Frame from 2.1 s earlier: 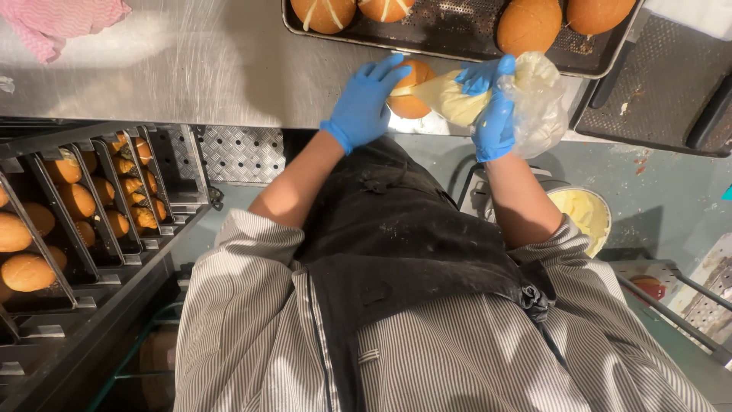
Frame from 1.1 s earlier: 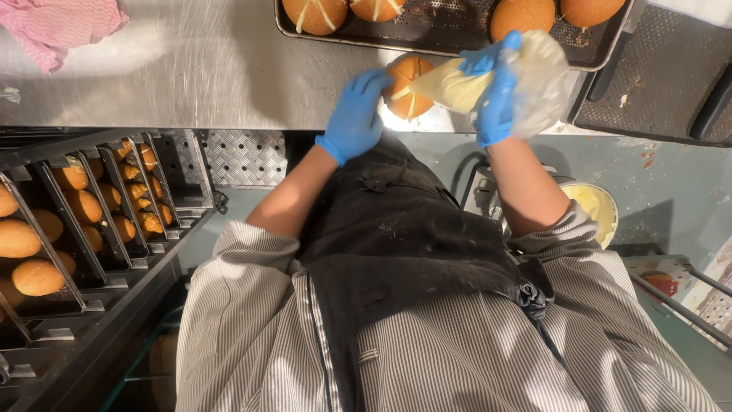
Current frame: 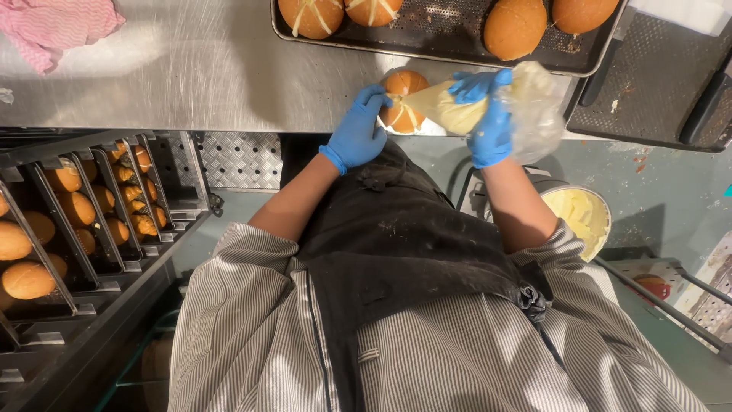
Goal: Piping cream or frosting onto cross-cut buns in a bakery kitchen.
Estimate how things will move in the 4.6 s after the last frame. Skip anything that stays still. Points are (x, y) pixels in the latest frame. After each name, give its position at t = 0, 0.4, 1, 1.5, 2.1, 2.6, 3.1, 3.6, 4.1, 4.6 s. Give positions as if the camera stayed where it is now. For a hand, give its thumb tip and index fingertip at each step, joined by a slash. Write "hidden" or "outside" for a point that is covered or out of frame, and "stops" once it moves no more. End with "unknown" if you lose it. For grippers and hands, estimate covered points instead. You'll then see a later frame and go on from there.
piping bag of cream: (475, 105) (452, 101) (526, 90) (488, 101) (448, 99) (500, 82) (520, 78) (457, 99) (485, 97) (545, 69)
left hand: (378, 129)/(388, 105) (372, 134)/(379, 110) (375, 110)/(399, 88) (376, 130)/(385, 91) (376, 135)/(376, 108) (367, 105)/(390, 76) (376, 136)/(383, 100) (384, 137)/(382, 95) (371, 114)/(390, 74) (375, 131)/(392, 102)
right hand: (508, 74)/(478, 95) (475, 75)/(450, 93) (611, 48)/(575, 59) (542, 62)/(508, 76) (463, 65)/(445, 84) (558, 37)/(530, 50) (583, 48)/(555, 54) (478, 69)/(458, 84) (515, 55)/(489, 74) (610, 51)/(583, 54)

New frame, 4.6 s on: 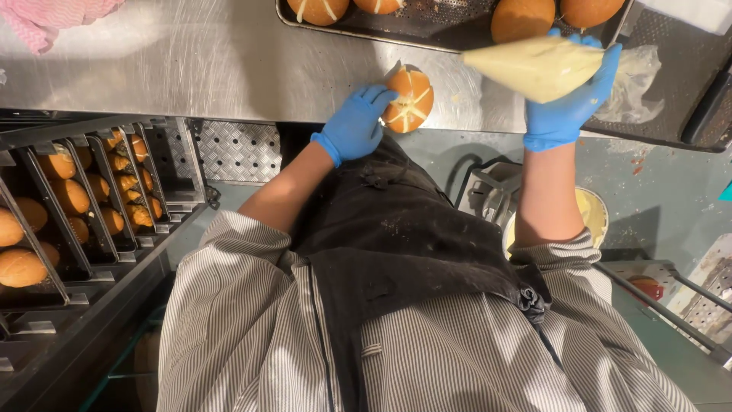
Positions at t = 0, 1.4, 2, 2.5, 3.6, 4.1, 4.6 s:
piping bag of cream: (547, 69) (578, 113) (601, 160) (597, 171) (524, 115) (485, 103) (465, 95)
cross-cut bun: (406, 100) (431, 100) outside (439, 14) stops
cross-cut bun: hidden hidden outside outside (413, 92) stops
left hand: (375, 128)/(393, 98) (421, 112)/(413, 93) (418, 19)/(400, 8) outside (397, 122)/(396, 92) (399, 131)/(398, 98) (388, 128)/(387, 106)
right hand: (612, 52)/(585, 55) (641, 119)/(616, 92) (659, 172)/(637, 153) (655, 179)/(626, 170) (589, 95)/(549, 92) (513, 81)/(484, 85) (482, 70)/(464, 84)

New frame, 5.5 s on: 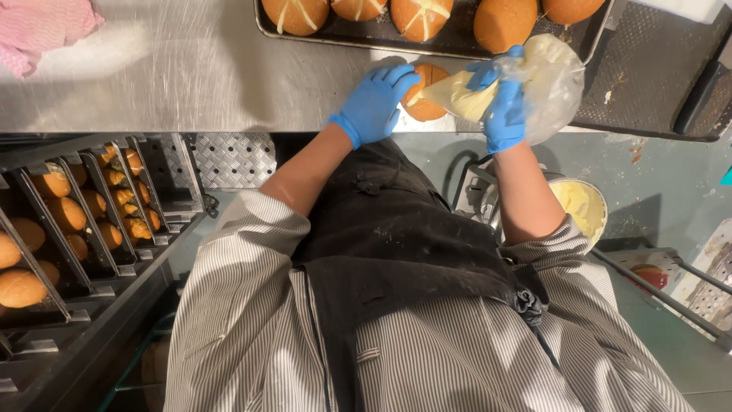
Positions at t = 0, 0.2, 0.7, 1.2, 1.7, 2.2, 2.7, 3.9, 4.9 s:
piping bag of cream: (492, 94) (502, 93) (507, 113) (481, 105) (566, 101) (554, 103) (488, 119) (508, 124) (569, 112)
cross-cut bun: (427, 92) (430, 91) (432, 93) (430, 92) (433, 95) (423, 106) (424, 102) (430, 100) (431, 100)
left hand: (394, 113)/(417, 77) (400, 113)/(413, 83) (404, 123)/(414, 96) (391, 129)/(402, 101) (405, 93)/(433, 77) (386, 131)/(409, 104) (397, 135)/(405, 98) (396, 129)/(412, 93) (397, 112)/(418, 91)
right hand: (505, 59)/(494, 69) (521, 62)/(502, 75) (569, 86)/(534, 100) (480, 86)/(470, 84) (656, 69)/(616, 79) (633, 85)/(591, 81) (508, 102)/(484, 112) (562, 103)/(527, 115) (650, 86)/(615, 88)

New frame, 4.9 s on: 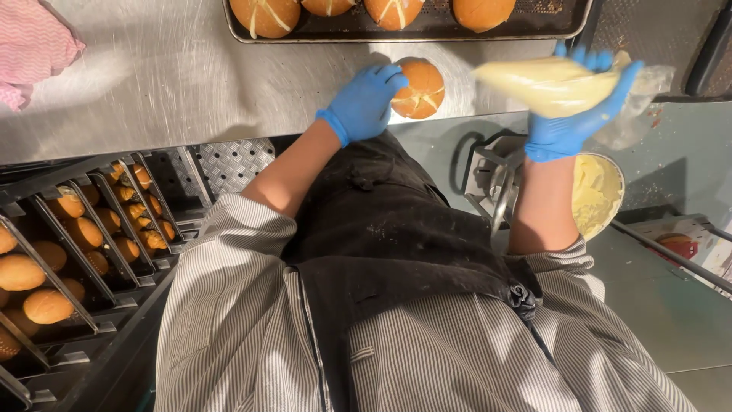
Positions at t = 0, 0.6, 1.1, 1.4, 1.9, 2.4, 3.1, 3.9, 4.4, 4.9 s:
piping bag of cream: (560, 87) (487, 97) (484, 96) (516, 94) (543, 103) (476, 104) (607, 111) (590, 143) (582, 155) (569, 165)
cross-cut bun: (416, 89) (416, 88) (417, 86) (420, 86) (423, 95) (420, 101) (425, 101) outside outside outside
cross-cut bun: hidden hidden hidden hidden hidden hidden hidden outside outside (348, 6)
left hand: (384, 105)/(403, 81) (392, 129)/(404, 83) (385, 116)/(388, 84) (394, 104)/(418, 67) (398, 112)/(410, 84) (390, 118)/(399, 96) (415, 114)/(410, 103) outside outside outside
right hand: (645, 51)/(608, 57) (513, 68)/(484, 83) (501, 72)/(475, 83) (566, 65)/(536, 77) (619, 80)/(578, 94) (487, 86)/(470, 96) (682, 87)/(660, 60) (652, 148)/(613, 143) (648, 163)/(606, 154) (629, 178)/(601, 153)

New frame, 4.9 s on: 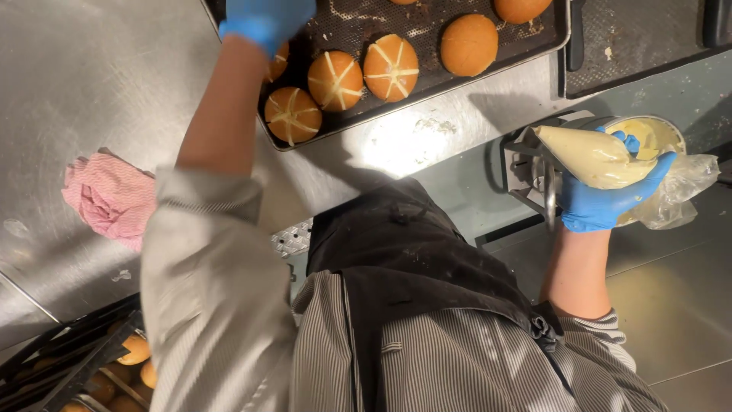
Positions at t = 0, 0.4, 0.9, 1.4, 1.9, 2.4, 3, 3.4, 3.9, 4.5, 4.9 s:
piping bag of cream: (604, 160) (590, 132) (516, 121) (474, 139) (471, 139) (451, 137) (474, 126) (474, 120) (474, 118) (474, 120) (467, 120)
cross-cut bun: (359, 95) (407, 150) (402, 145) (406, 144) (408, 141) (406, 142) (418, 141) stops
left hand: (321, 12)/(301, 3) (408, 166)/(420, 140) (406, 177)/(398, 152) (417, 180)/(399, 148) (415, 183)/(402, 157) (415, 184)/(398, 162) (402, 164)/(405, 136) (409, 172)/(414, 146) (398, 164)/(397, 132) (405, 173)/(415, 148) (396, 165)/(400, 135)
right hand: (672, 157)/(633, 141) (649, 112)/(613, 107) (569, 80)/(530, 95) (497, 110)/(469, 125) (476, 119)/(456, 133) (452, 116)/(441, 132) (475, 106)/(460, 118) (477, 102)/(463, 116) (474, 100)/(459, 113) (470, 109)/(457, 109) (462, 104)/(449, 110)

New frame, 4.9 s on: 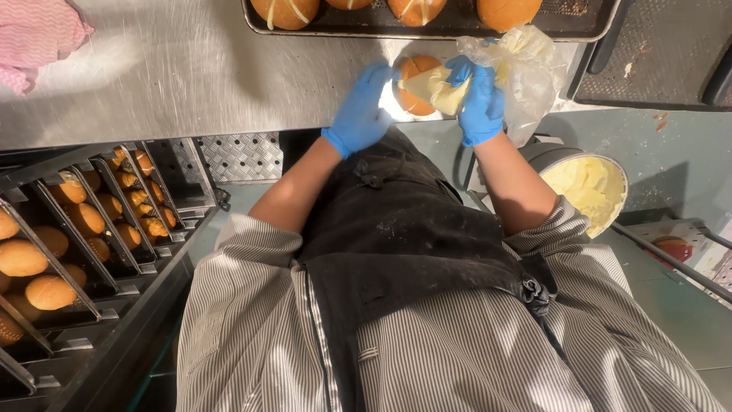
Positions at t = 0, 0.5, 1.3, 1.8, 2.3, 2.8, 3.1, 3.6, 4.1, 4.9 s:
piping bag of cream: (469, 86) (574, 69) (478, 97) (476, 93) (498, 96) (476, 96) (486, 92) (573, 79) (510, 103) (488, 103)
left hand: (381, 106)/(397, 71) (384, 100)/(410, 73) (387, 129)/(403, 98) (388, 114)/(407, 74) (396, 118)/(412, 91) (390, 127)/(411, 98) (384, 119)/(395, 94) (385, 104)/(411, 83) (388, 120)/(402, 88) (397, 118)/(391, 92)
right hand: (471, 66)/(455, 68) (653, 31)/(615, 47) (489, 76)/(470, 92) (487, 71)/(464, 82) (509, 72)/(490, 89) (481, 77)/(472, 70) (480, 78)/(470, 81) (654, 33)/(608, 47) (545, 78)/(508, 99) (493, 84)/(468, 99)

